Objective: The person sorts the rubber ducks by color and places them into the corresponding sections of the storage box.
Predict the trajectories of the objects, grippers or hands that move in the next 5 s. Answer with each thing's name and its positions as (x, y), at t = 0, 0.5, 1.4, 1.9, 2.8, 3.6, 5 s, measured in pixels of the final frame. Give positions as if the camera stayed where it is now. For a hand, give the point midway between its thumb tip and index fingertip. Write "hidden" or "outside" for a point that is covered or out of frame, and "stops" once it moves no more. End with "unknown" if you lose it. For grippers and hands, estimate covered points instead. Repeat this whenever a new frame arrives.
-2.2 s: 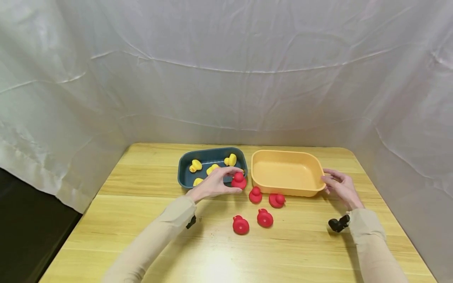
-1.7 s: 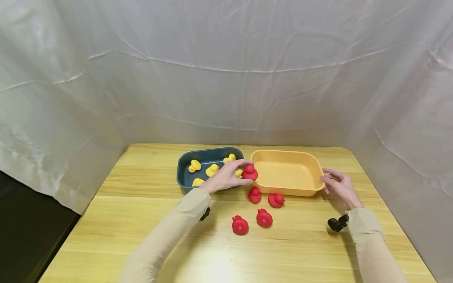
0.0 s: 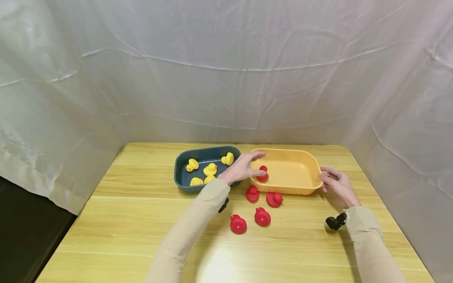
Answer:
red rubber duck: (238, 225) (238, 225) (238, 225) (238, 225) (238, 225) (239, 223) (242, 208)
left hand: (267, 164) (255, 180) (242, 214) (241, 219) (241, 222) (241, 222) (244, 207)

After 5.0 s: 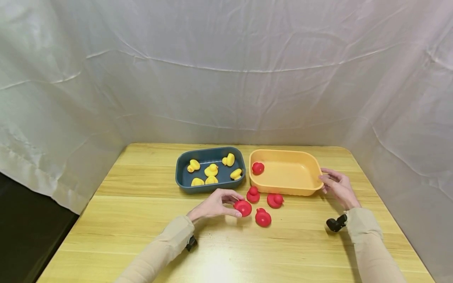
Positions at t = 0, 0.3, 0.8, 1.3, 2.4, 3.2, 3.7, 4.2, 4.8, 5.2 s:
red rubber duck: (243, 208) (244, 203) (246, 194) (249, 187) (263, 172) (263, 171) (263, 179) stops
left hand: (245, 208) (245, 202) (246, 193) (250, 185) (264, 171) (267, 169) (265, 168) (261, 200) (265, 216) (263, 216)

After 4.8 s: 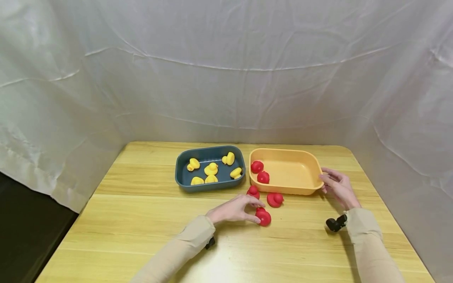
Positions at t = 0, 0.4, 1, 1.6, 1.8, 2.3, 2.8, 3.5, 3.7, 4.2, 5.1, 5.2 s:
red rubber duck: (263, 218) (263, 218) (263, 218) (262, 212) (264, 209) (267, 202) (271, 191) (278, 179) (278, 177) (302, 180) stops
left hand: (265, 215) (263, 216) (263, 217) (263, 210) (264, 208) (267, 202) (271, 190) (277, 177) (278, 175) (268, 180) (255, 195) (255, 195)

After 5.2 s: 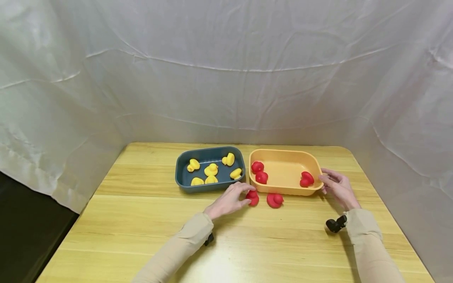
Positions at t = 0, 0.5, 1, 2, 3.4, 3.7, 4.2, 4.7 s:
red rubber duck: (252, 198) (251, 204) (251, 204) (253, 198) (263, 183) (265, 181) (270, 176) (272, 173)
left hand: (255, 196) (254, 201) (255, 200) (256, 195) (267, 182) (269, 179) (274, 173) (275, 170)

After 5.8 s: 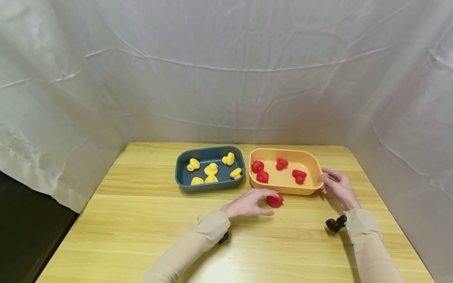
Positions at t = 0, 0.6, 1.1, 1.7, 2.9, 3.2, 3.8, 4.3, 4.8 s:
red rubber duck: (275, 200) (275, 207) (274, 209) (274, 208) (276, 196) (277, 191) (279, 180) (279, 175) (279, 173)
left hand: (278, 205) (279, 207) (279, 209) (278, 207) (279, 194) (280, 189) (282, 178) (282, 173) (282, 170)

